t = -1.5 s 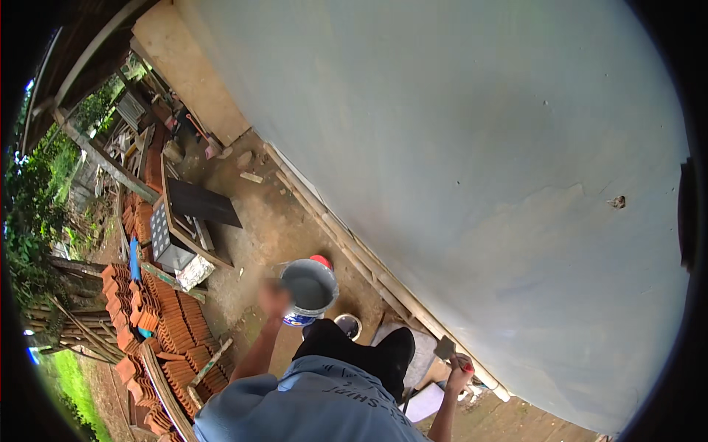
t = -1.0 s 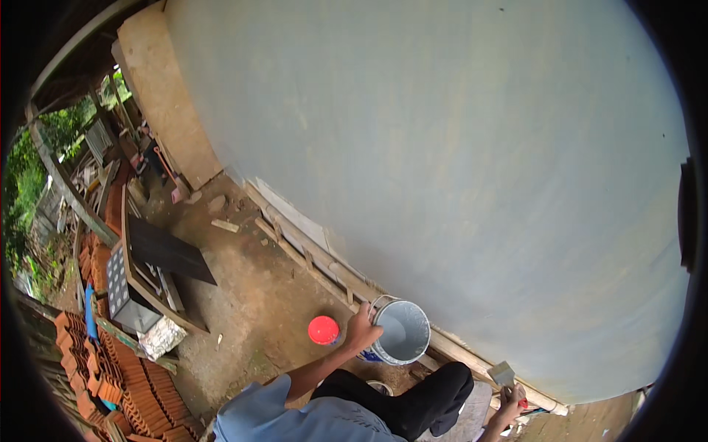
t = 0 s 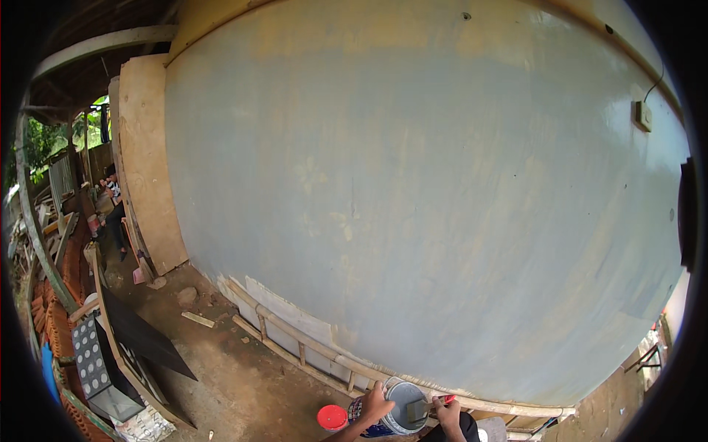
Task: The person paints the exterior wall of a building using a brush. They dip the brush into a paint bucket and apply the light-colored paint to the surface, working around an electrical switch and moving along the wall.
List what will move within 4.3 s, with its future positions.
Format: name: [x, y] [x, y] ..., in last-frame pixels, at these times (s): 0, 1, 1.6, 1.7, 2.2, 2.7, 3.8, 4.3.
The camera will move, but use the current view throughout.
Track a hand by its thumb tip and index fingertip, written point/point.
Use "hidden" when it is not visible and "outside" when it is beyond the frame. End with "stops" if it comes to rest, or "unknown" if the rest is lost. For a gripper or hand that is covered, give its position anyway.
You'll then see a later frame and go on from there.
paint bucket with blue label and gray paint: [398, 409] [384, 424] [384, 423] [382, 422] [374, 436] outside outside outside
paintbrush with red-tipped handle: [428, 407] [402, 430] [397, 431] [396, 429] [387, 436] outside outside outside
black metal chair with gray seat: [492, 429] [492, 429] [492, 429] [492, 429] [492, 429] outside outside outside
left hand: [393, 402]/[384, 390] [380, 415]/[377, 403] [376, 413]/[379, 401] [373, 414]/[375, 402] [362, 432]/[353, 421] outside outside outside
right hand: [437, 399]/[438, 403] [424, 432]/[425, 434] outside unknown

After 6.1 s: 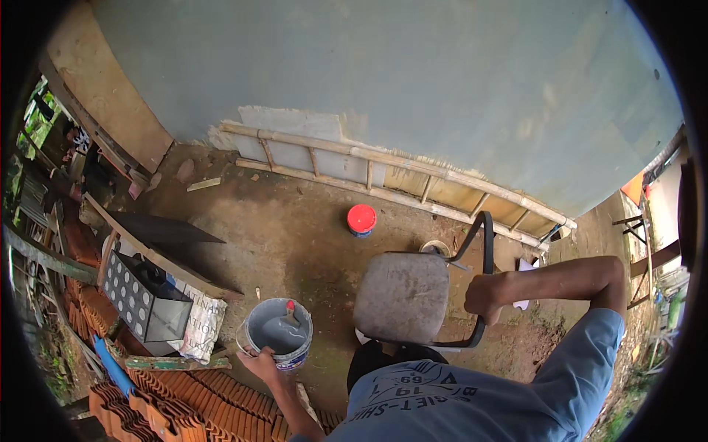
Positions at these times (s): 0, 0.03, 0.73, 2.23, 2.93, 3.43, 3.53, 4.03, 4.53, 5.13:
paint bucket with blue label and gray paint: [278, 331] [275, 331] [225, 303] [163, 167] [168, 157] [179, 153] [179, 153] [177, 165] [180, 160] [191, 152]
paintbrush with red-tipped handle: [290, 315] [286, 313] [235, 284] [169, 164] [174, 156] [183, 154] [183, 155] [191, 157] [195, 154] [206, 148]
black metal chair with gray seat: [409, 297] [403, 295] [284, 225] [217, 157] [232, 161] [264, 179] [268, 181] [288, 181] [282, 186] [266, 173]
left hand: [269, 348]/[255, 349] [264, 348]/[251, 349] [211, 318]/[199, 317] [154, 178]/[148, 181] [162, 163]/[155, 162] [169, 159]/[164, 157] [168, 160]/[163, 157] [166, 165]/[162, 162] [165, 162]/[162, 157] [175, 155]/[174, 151]
right hand: [493, 315]/[491, 307] [489, 312]/[486, 303] [316, 188]/[315, 180] [239, 159]/[251, 155] [236, 165]/[250, 161] [273, 162]/[279, 162] [279, 160]/[285, 159] [296, 163]/[303, 170] [258, 194]/[270, 198] [256, 161]/[268, 166]

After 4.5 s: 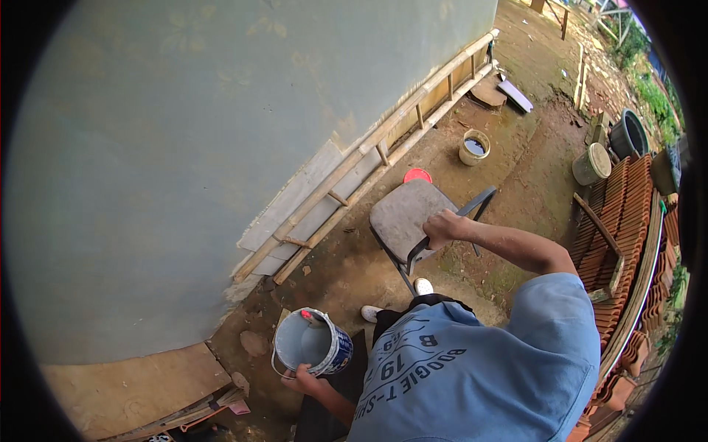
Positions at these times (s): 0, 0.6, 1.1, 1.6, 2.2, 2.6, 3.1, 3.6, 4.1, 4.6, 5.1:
paint bucket with blue label and gray paint: [311, 343] [311, 323] [287, 317] [305, 317] [314, 316] [302, 302] [282, 288] [295, 288] [286, 278] [280, 229] [302, 201]
paintbrush with red-tipped handle: [311, 319] [317, 300] [290, 296] [307, 296] [318, 294] [312, 281] [296, 269] [309, 268] [301, 260] [298, 214] [324, 191]
black metal chair with gray seat: [415, 222] [401, 232] [369, 228] [371, 196] [397, 203] [408, 218] [403, 207] [401, 203] [401, 205] [410, 193] [410, 193]
left hand: [306, 365]/[292, 368] [306, 347]/[294, 347] [285, 338]/[274, 340] [300, 340]/[288, 342] [310, 340]/[297, 341] [290, 324]/[277, 322] [269, 310]/[256, 306] [281, 310]/[267, 307] [271, 294]/[258, 290] [260, 246]/[247, 237] [282, 206]/[272, 194]
right hand: [432, 245]/[437, 235] [397, 232]/[405, 221] [382, 206]/[386, 196] [388, 166]/[392, 161] [468, 228]/[467, 221] [491, 284]/[488, 276] [480, 277]/[477, 270] [472, 270]/[470, 265] [468, 275]/[467, 271] stops

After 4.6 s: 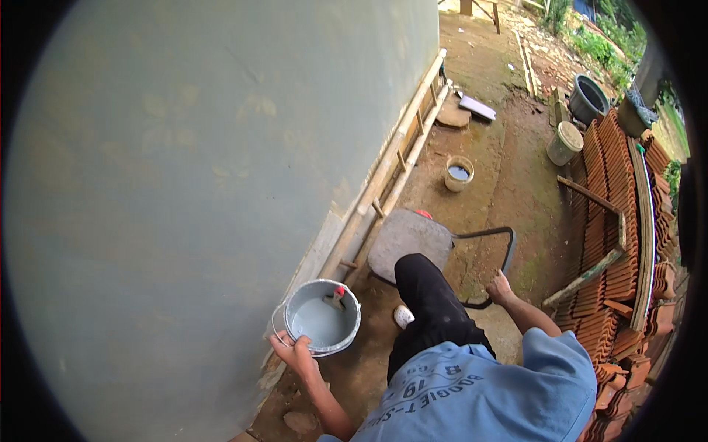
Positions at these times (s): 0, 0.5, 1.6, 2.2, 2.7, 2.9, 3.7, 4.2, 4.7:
paint bucket with blue label and gray paint: [322, 317] [334, 284] [366, 75] [364, 50] [370, 65] [371, 74] [376, 61] stops
paintbrush with red-tipped handle: [336, 298] [353, 268] [396, 64] [383, 42] [390, 54] [393, 62] [388, 61] [373, 57] [366, 61]
left hand: [307, 339]/[289, 334] [315, 293]/[300, 283] [332, 83]/[311, 79] [331, 59]/[317, 54] [339, 70]/[327, 68] [341, 80]/[331, 80] [348, 62]/[338, 63] stops
right hand: [494, 291]/[495, 293] [493, 293]/[494, 292] [471, 146]/[476, 155] [418, 44]/[418, 71] [407, 62]/[417, 72] [410, 70]/[418, 78] [404, 57]/[409, 57] [374, 59]/[372, 56] [368, 59]/[377, 63]

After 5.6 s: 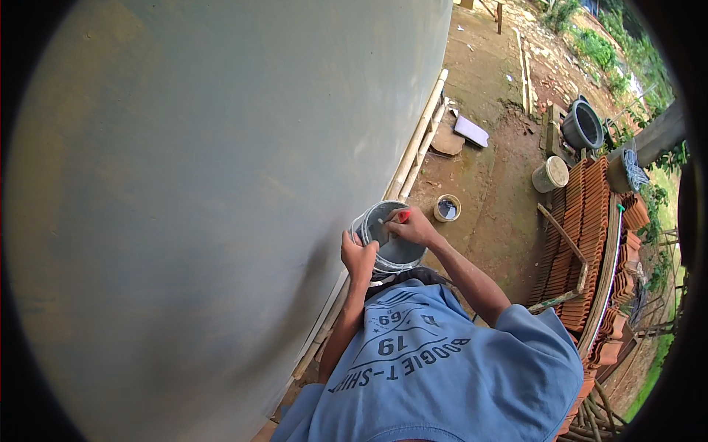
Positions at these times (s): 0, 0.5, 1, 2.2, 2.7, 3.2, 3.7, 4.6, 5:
paint bucket with blue label and gray paint: [393, 235] [389, 241] [391, 242] [383, 245] [377, 245] [378, 249] [372, 247] stops
paintbrush with red-tipped handle: [389, 223] [389, 232] [389, 230] [395, 224] [415, 167] hidden outside hidden [400, 12]
left hand: [374, 243]/[359, 236] [373, 247]/[357, 242] [374, 249]/[359, 244] [369, 248]/[354, 242] [366, 250]/[351, 245] stops
right hand: [390, 224]/[388, 224] [389, 234]/[387, 232] [391, 231]/[388, 230] [394, 231]/[394, 227] [438, 163]/[431, 162] unknown

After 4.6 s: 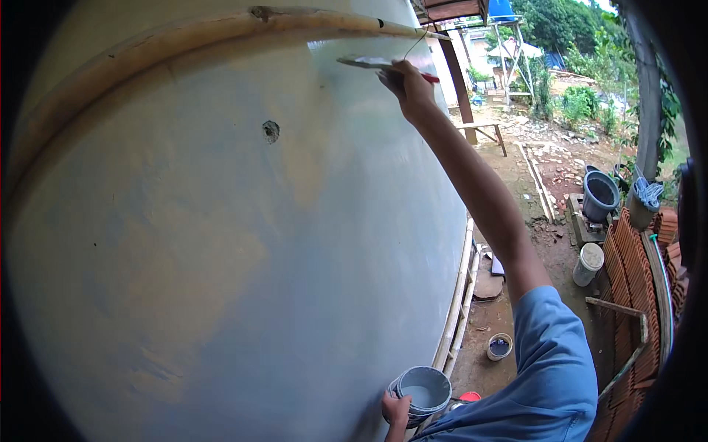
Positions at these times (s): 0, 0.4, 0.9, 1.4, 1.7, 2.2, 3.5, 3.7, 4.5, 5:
paint bucket with blue label and gray paint: [423, 392] [424, 393] [425, 391] [426, 396] [427, 397] [431, 398] [428, 401] [427, 402] stops
paintbrush with red-tipped handle: [382, 66] [415, 205] [350, 34] [395, 119] [348, 76] [361, 57] [395, 134] [323, 43] [327, 88] [417, 168]
left hand: [410, 396]/[398, 392] [414, 397]/[402, 394] [410, 396]/[398, 393] [414, 401]/[402, 397] [416, 402]/[403, 397] [419, 400]/[407, 397] [416, 404]/[404, 402] [415, 404]/[403, 401] [416, 409]/[404, 405] [415, 410]/[404, 407]
right hand: [403, 79]/[401, 83] [427, 195]/[426, 196] [355, 42]/[353, 48] [409, 109]/[407, 114] [364, 73]/[361, 75] [375, 57]/[374, 63] [409, 124]/[404, 128] [338, 42]/[338, 48] [347, 88]/[345, 93] [431, 167]/[425, 161]

